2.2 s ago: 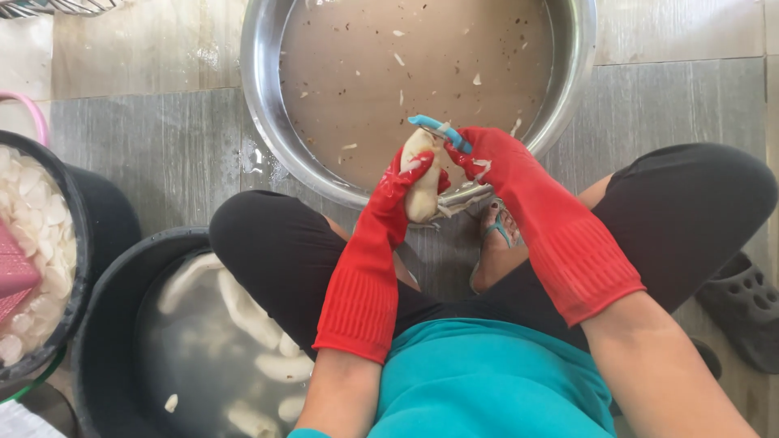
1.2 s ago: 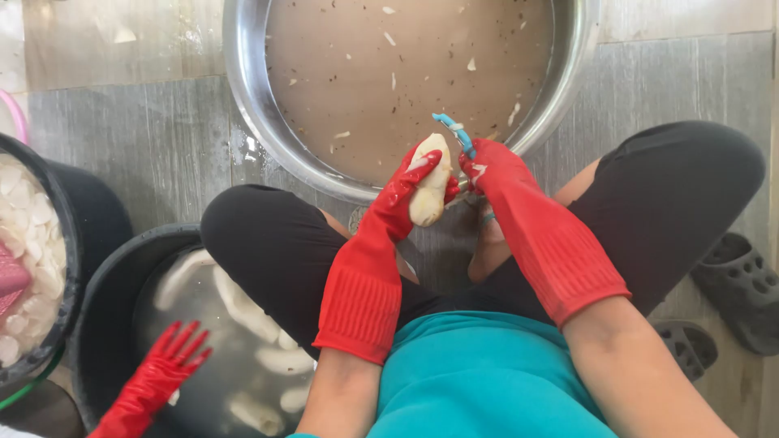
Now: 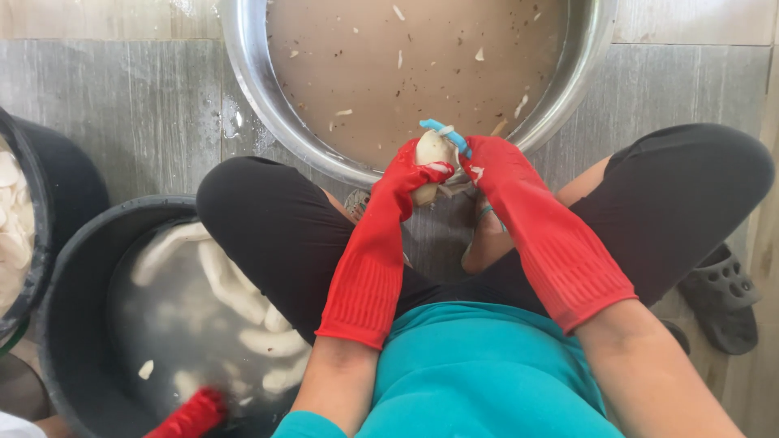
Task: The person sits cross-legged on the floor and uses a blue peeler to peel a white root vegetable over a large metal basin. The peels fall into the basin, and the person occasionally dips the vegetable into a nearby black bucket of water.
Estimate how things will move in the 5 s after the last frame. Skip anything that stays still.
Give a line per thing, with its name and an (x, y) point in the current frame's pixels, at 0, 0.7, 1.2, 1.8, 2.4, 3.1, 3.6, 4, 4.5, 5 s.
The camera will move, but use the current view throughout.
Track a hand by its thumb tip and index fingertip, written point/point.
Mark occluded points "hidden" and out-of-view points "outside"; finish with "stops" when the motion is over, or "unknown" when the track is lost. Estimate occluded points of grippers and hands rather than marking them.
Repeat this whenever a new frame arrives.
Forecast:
white root vegetable: (432, 164) (394, 139) (382, 135) (411, 121) (425, 129) (408, 126) (422, 144) (420, 133) (418, 146) (420, 144)
blue peeler: (450, 135) (458, 114) (441, 77) (430, 117) (455, 65) (418, 143) (439, 114) (415, 144) (421, 135) (428, 119)
left hand: (450, 166)/(439, 147) (411, 150)/(379, 133) (396, 137)/(378, 136) (386, 105)/(401, 108) (403, 108)/(422, 125) (407, 122)/(423, 121) (412, 132)/(424, 123) (399, 123)/(415, 128) (432, 145)/(422, 133) (410, 115)/(434, 128)
right hand: (459, 156)/(465, 162) (460, 147)/(468, 133) (438, 106)/(444, 98) (432, 147)/(444, 145) (440, 89)/(440, 75) (425, 159)/(447, 166) (435, 135)/(458, 153) (423, 162)/(444, 164) (436, 160)/(453, 167) (433, 138)/(450, 156)

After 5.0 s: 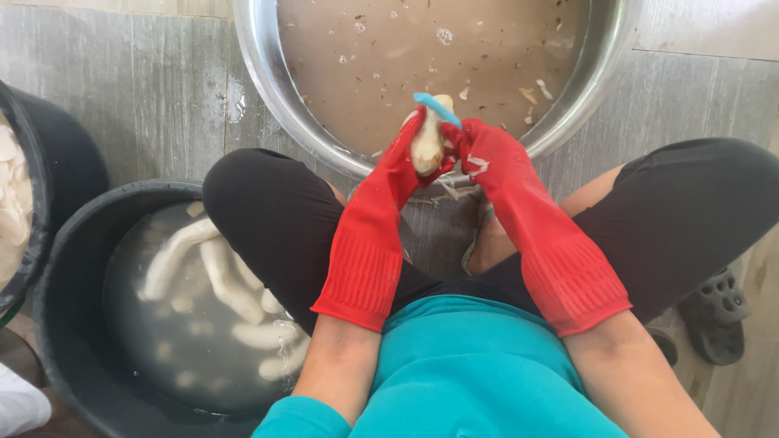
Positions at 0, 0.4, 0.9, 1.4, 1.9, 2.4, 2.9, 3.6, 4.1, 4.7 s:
white root vegetable: (430, 136) (433, 138) (438, 134) (427, 108) (415, 114) (429, 120) (435, 112) (442, 123) (441, 128) (444, 115)
blue peeler: (441, 111) (450, 100) (463, 92) (439, 127) (453, 105) (454, 114) (443, 122) (456, 102) (456, 109) (454, 101)
left hand: (422, 106)/(444, 120) (432, 109)/(440, 124) (426, 115)/(444, 119) (407, 96)/(429, 100) (395, 99)/(416, 105) (420, 91)/(430, 101) (414, 99)/(429, 91) (422, 99)/(447, 100) (419, 102)/(443, 106) (424, 102)/(434, 92)
right hand: (444, 131)/(460, 150) (468, 139)/(462, 141) (475, 129)/(471, 148) (445, 147)/(462, 155) (466, 152)/(460, 132) (457, 132)/(448, 166) (449, 144)/(469, 159) (464, 125)/(479, 137) (470, 130)/(479, 137) (465, 126)/(480, 152)

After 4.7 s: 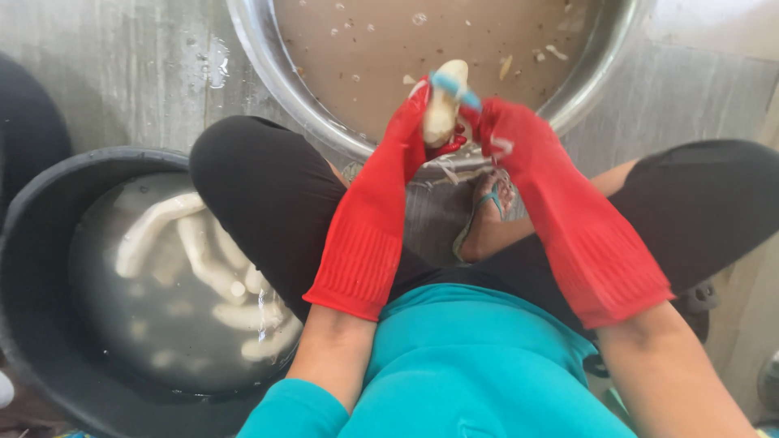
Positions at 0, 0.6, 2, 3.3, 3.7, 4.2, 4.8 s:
white root vegetable: (443, 106) (450, 121) (438, 116) (447, 121) (443, 113) stops
blue peeler: (458, 91) (489, 46) (448, 112) (470, 79) (461, 84) (472, 76) (475, 69)
left hand: (425, 90)/(434, 81) (436, 94)/(457, 88) (415, 85)/(436, 83) (447, 103)/(452, 90) (448, 107)/(437, 79) (454, 110)/(439, 78) (457, 126)/(444, 93)
right hand: (468, 118)/(480, 145) (468, 80)/(467, 67) (461, 128)/(459, 150) (479, 110)/(488, 126) (471, 105)/(485, 132) (486, 103)/(479, 129) (482, 97)/(477, 116)

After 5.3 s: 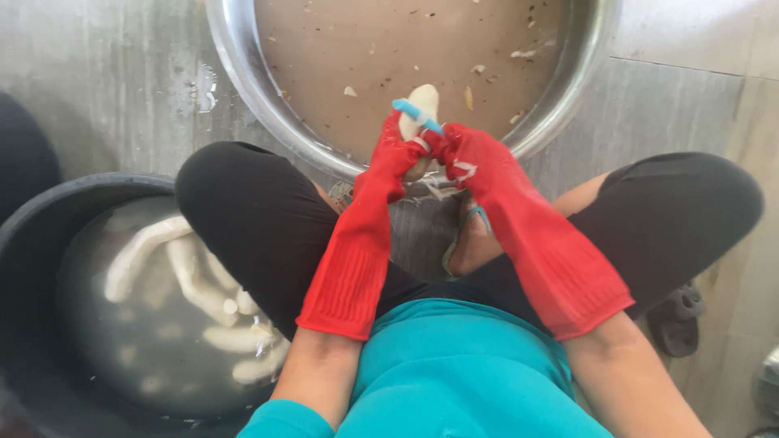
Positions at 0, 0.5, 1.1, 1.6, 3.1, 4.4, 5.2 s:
white root vegetable: (417, 129) (418, 117) (421, 117) (411, 111) (386, 115) (395, 100) (424, 88)
blue peeler: (420, 117) (450, 92) (452, 87) (422, 121) (420, 127) (455, 126) (424, 105)
left hand: (423, 138)/(411, 111) (399, 101)/(423, 102) (400, 101)/(430, 108) (395, 108)/(404, 92) (384, 109)/(401, 109) (401, 102)/(401, 96) (410, 101)/(410, 71)
right hand: (433, 136)/(442, 160) (466, 128)/(455, 145) (463, 117)/(459, 140) (433, 144)/(443, 169) (424, 158)/(424, 182) (456, 131)/(436, 156) (428, 132)/(431, 158)

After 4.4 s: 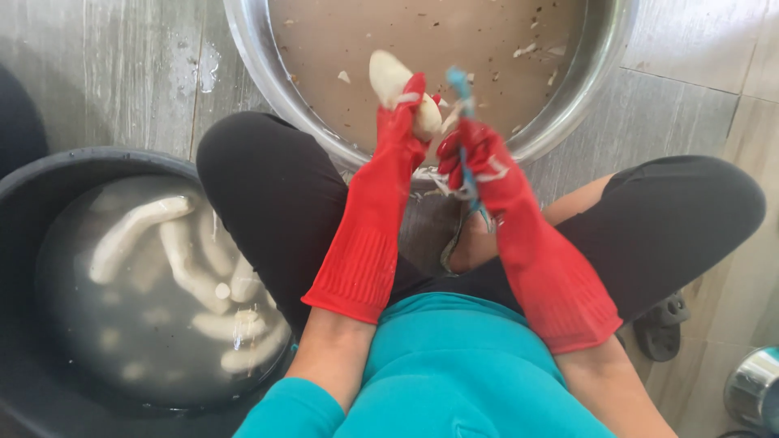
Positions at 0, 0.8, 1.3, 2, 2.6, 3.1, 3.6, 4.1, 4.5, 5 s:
white root vegetable: (402, 92) (432, 83) (437, 68) (421, 86) (452, 84) (444, 89) (441, 90) (447, 90) (452, 84) (460, 92)
blue peeler: (465, 122) (437, 98) (455, 71) (411, 120) (456, 72) (439, 107) (439, 112) (452, 95) (463, 86) (458, 108)
left hand: (408, 95)/(407, 89) (418, 95)/(419, 64) (417, 61)/(427, 41) (394, 84)/(404, 67) (421, 65)/(442, 67) (419, 88)/(420, 72) (421, 95)/(418, 79) (418, 83)/(426, 70) (430, 85)/(432, 59) (457, 135)/(446, 74)
right hand: (466, 127)/(443, 151) (440, 126)/(440, 152) (472, 109)/(469, 127) (420, 142)/(423, 170) (468, 103)/(468, 114) (444, 134)/(444, 161) (442, 148)/(432, 161) (454, 130)/(455, 153) (471, 123)/(458, 142) (468, 132)/(474, 171)

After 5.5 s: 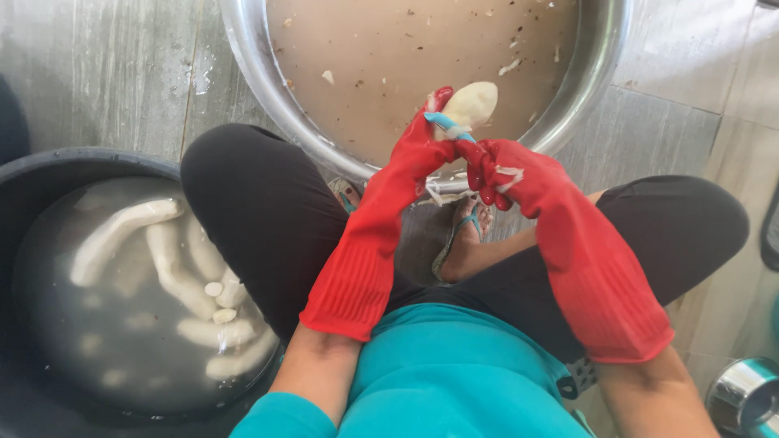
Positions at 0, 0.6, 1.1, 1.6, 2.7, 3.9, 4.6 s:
white root vegetable: (466, 109) (463, 109) (454, 140) (435, 121) (437, 123) (442, 123) (422, 121)
blue peeler: (452, 128) (517, 85) (502, 75) (444, 119) (450, 113) (481, 94) (453, 95)
left hand: (453, 147)/(446, 86) (431, 93)/(464, 86) (433, 107)/(470, 121) (400, 99)/(413, 108) (417, 101)/(436, 103) (452, 134)/(430, 94) (441, 133)/(408, 95)
right hand: (475, 169)/(470, 184) (506, 84)/(484, 71) (489, 112)/(482, 95) (451, 145)/(449, 162) (462, 144)/(461, 162) (477, 114)/(474, 147) (452, 117)/(450, 152)

